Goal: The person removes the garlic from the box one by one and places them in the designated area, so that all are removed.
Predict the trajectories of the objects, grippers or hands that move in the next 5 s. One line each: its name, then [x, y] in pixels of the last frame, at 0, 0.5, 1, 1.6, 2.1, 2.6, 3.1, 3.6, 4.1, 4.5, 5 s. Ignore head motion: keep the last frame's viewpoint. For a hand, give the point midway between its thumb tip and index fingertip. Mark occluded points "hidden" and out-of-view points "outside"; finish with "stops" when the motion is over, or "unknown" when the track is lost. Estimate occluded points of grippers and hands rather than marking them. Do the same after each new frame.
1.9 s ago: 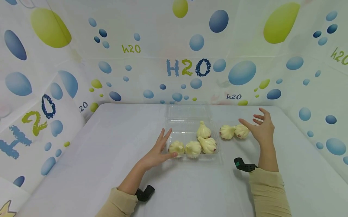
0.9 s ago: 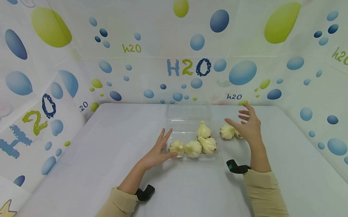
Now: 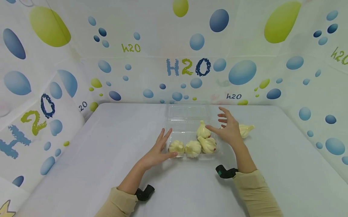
white garlic bulb: [203, 131] [203, 131] [203, 131] [203, 131] [200, 131] [199, 130] [203, 126] [209, 121] [220, 116] [228, 114] [237, 112]
right hand: [208, 116] [201, 118] [196, 122] [193, 125] [192, 126] [192, 126] [195, 123] [202, 117] [215, 111] [223, 109] [233, 108]

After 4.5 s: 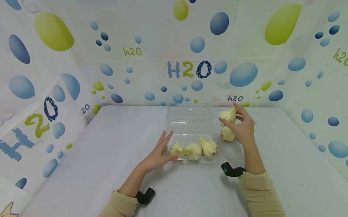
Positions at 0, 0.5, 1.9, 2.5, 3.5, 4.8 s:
white garlic bulb: [228, 116] [238, 114] [267, 117] [272, 122] [266, 130] [259, 132]
right hand: [224, 111] [233, 110] [263, 111] [269, 116] [263, 126] [255, 128]

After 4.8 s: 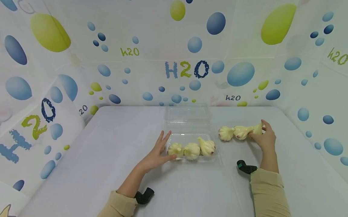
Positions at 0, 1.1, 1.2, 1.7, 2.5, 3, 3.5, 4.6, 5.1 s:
right hand: [252, 127] [255, 115] [252, 114] [232, 109] [201, 116] [183, 126] [174, 133] [167, 147] [167, 148]

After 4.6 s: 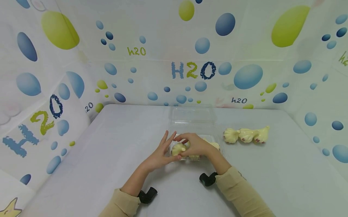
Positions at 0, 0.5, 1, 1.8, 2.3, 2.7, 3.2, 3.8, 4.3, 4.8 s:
white garlic bulb: [179, 150] [179, 149] [181, 145] [187, 141] [198, 138] [208, 138] [219, 137] [229, 138] [235, 140] [237, 144]
right hand: [172, 148] [172, 148] [175, 144] [181, 138] [192, 136] [201, 135] [213, 134] [222, 135] [229, 136] [232, 140]

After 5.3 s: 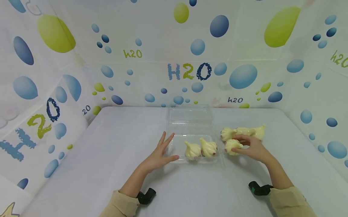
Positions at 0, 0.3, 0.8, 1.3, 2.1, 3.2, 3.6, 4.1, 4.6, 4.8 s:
right hand: [228, 143] [228, 144] [228, 145] [229, 144] [229, 138] [211, 137] [204, 136] [194, 135] [188, 137] [186, 139]

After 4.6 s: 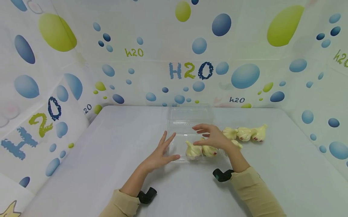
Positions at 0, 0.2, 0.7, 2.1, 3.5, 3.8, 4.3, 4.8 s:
white garlic bulb: [194, 151] [194, 151] [194, 151] [193, 146] [202, 137] [207, 135] [217, 133] [228, 132]
right hand: [189, 136] [187, 139] [185, 145] [185, 144] [197, 136] [202, 134] [212, 132] [223, 130]

